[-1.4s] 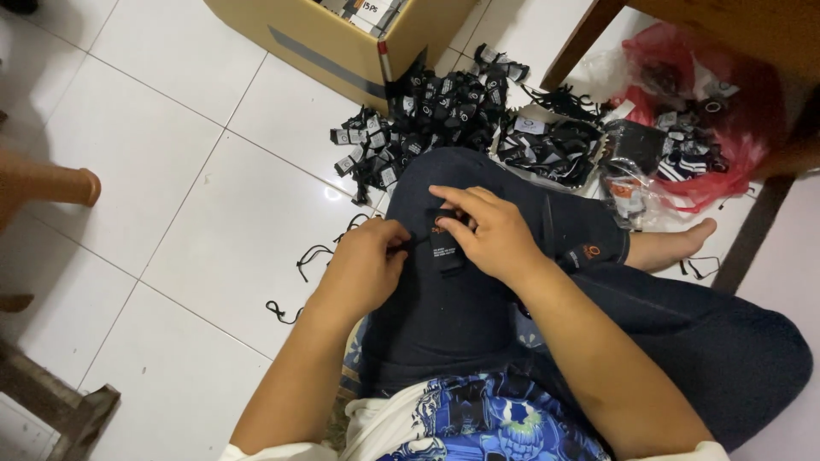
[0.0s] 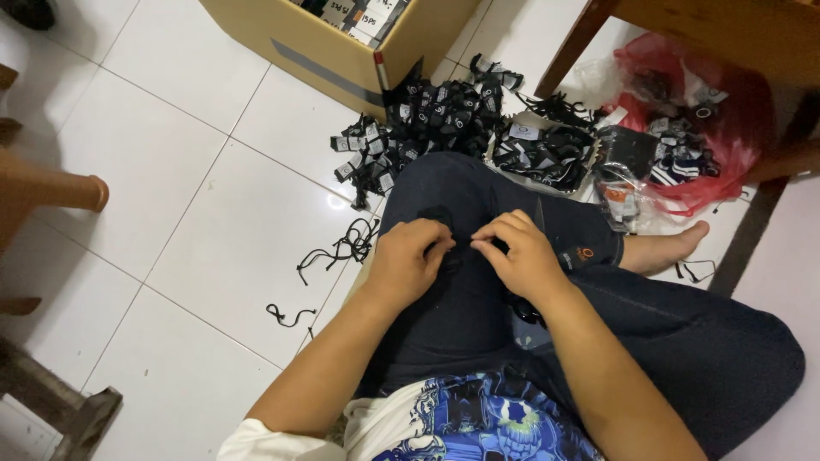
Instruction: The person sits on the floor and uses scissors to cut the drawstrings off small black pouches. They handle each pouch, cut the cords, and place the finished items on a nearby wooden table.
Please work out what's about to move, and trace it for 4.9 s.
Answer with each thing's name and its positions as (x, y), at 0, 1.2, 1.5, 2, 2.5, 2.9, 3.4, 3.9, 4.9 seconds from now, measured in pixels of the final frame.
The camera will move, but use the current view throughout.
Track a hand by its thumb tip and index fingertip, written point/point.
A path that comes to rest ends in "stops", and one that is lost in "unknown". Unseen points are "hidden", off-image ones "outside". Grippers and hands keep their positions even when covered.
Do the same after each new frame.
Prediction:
small black pouch with orange logo and cord: (459, 243) (446, 239) (448, 242) (443, 242) (441, 243) (440, 240) (437, 239) stops
left hand: (446, 243)/(450, 241) (443, 246)/(448, 239) (440, 246)/(448, 237) (435, 236)/(435, 216) (432, 249)/(438, 238) (441, 251)/(437, 244) (415, 249)/(402, 259) (434, 244)/(432, 235) (418, 231)/(413, 230)
right hand: (478, 243)/(475, 239) (462, 236)/(457, 238) (470, 239)/(465, 239) (445, 237)/(441, 238) (447, 242)/(445, 240) (453, 236)/(449, 242) (449, 239)/(447, 241) (452, 243)/(447, 234) (456, 242)/(450, 237)

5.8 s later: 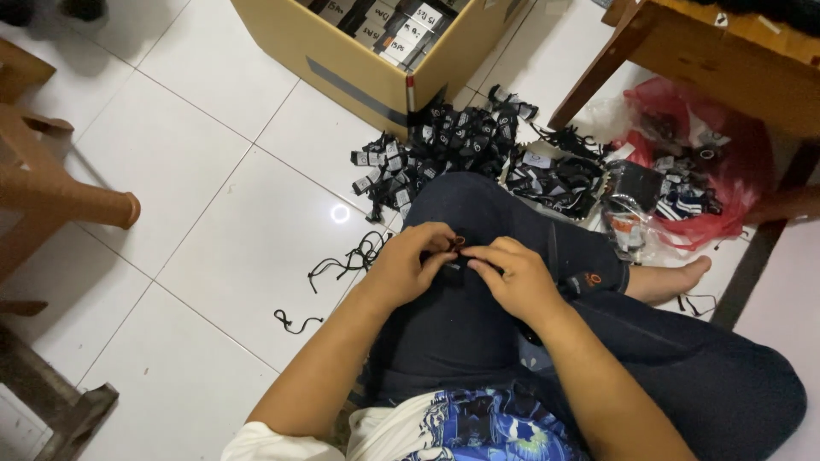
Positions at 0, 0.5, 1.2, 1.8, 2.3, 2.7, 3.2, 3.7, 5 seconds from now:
left hand: (449, 254)/(452, 236) (455, 255)/(459, 253) (453, 263)/(465, 257) (451, 258)/(455, 229) (446, 265)/(451, 217) (447, 258)/(449, 250) (459, 265)/(456, 256) (445, 261)/(443, 262) (420, 249)/(444, 254)
right hand: (473, 262)/(467, 256) (478, 261)/(470, 257) (471, 261)/(463, 250) (462, 260)/(465, 259) (461, 251)/(460, 251) (462, 255)/(457, 253) (465, 256)/(462, 263) (462, 252)/(459, 256) (474, 265)/(470, 261)

